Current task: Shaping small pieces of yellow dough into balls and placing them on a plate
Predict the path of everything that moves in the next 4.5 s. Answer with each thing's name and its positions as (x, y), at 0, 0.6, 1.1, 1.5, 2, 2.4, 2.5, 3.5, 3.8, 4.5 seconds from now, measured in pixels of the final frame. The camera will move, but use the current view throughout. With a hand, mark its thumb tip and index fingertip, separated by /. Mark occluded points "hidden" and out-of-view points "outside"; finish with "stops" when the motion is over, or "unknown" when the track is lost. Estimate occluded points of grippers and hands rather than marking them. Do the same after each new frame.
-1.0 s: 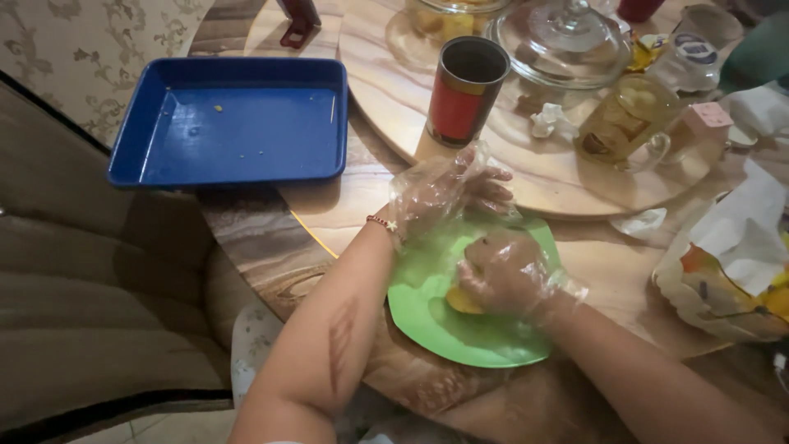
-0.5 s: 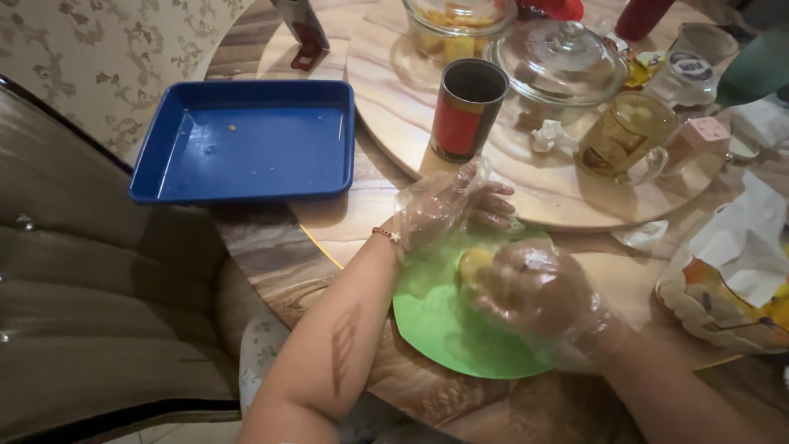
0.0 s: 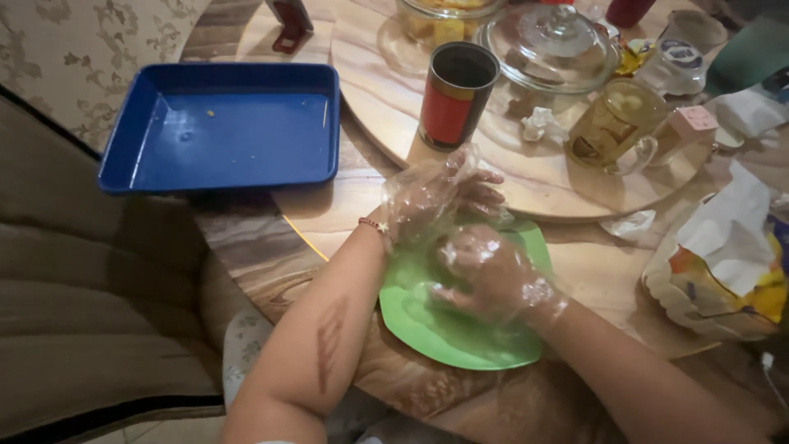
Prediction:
yellow dough piece: (483, 255) (502, 250) (508, 257) (512, 263) (510, 266) (508, 270) (513, 268) hidden hidden (505, 277)
left hand: (458, 151)/(499, 180) (459, 147)/(500, 173) (469, 153)/(507, 183) (481, 165)/(510, 187) (470, 201)/(496, 172) (472, 189)/(503, 175) (466, 159)/(505, 184) stops
right hand: (434, 290)/(439, 255) (481, 244)/(482, 240) (495, 249)/(503, 245) (516, 244)/(506, 223) (478, 240)/(494, 253) (541, 189)/(577, 200) (579, 190)/(648, 201) (449, 273)/(467, 269) (451, 256)/(469, 265) (515, 235)/(517, 247)

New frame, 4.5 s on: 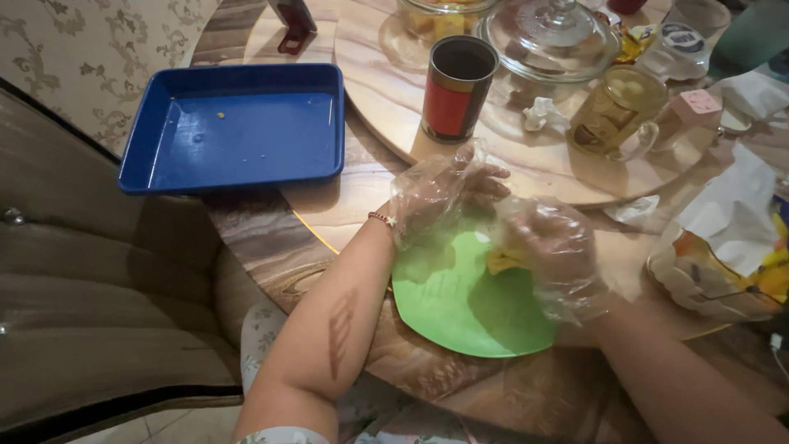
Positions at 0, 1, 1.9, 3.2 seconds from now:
yellow dough piece: (507, 259) (489, 235) hidden (481, 272)
right hand: (515, 219)/(518, 230) (478, 237)/(490, 239) (467, 274)/(491, 269) (473, 263)/(478, 246)

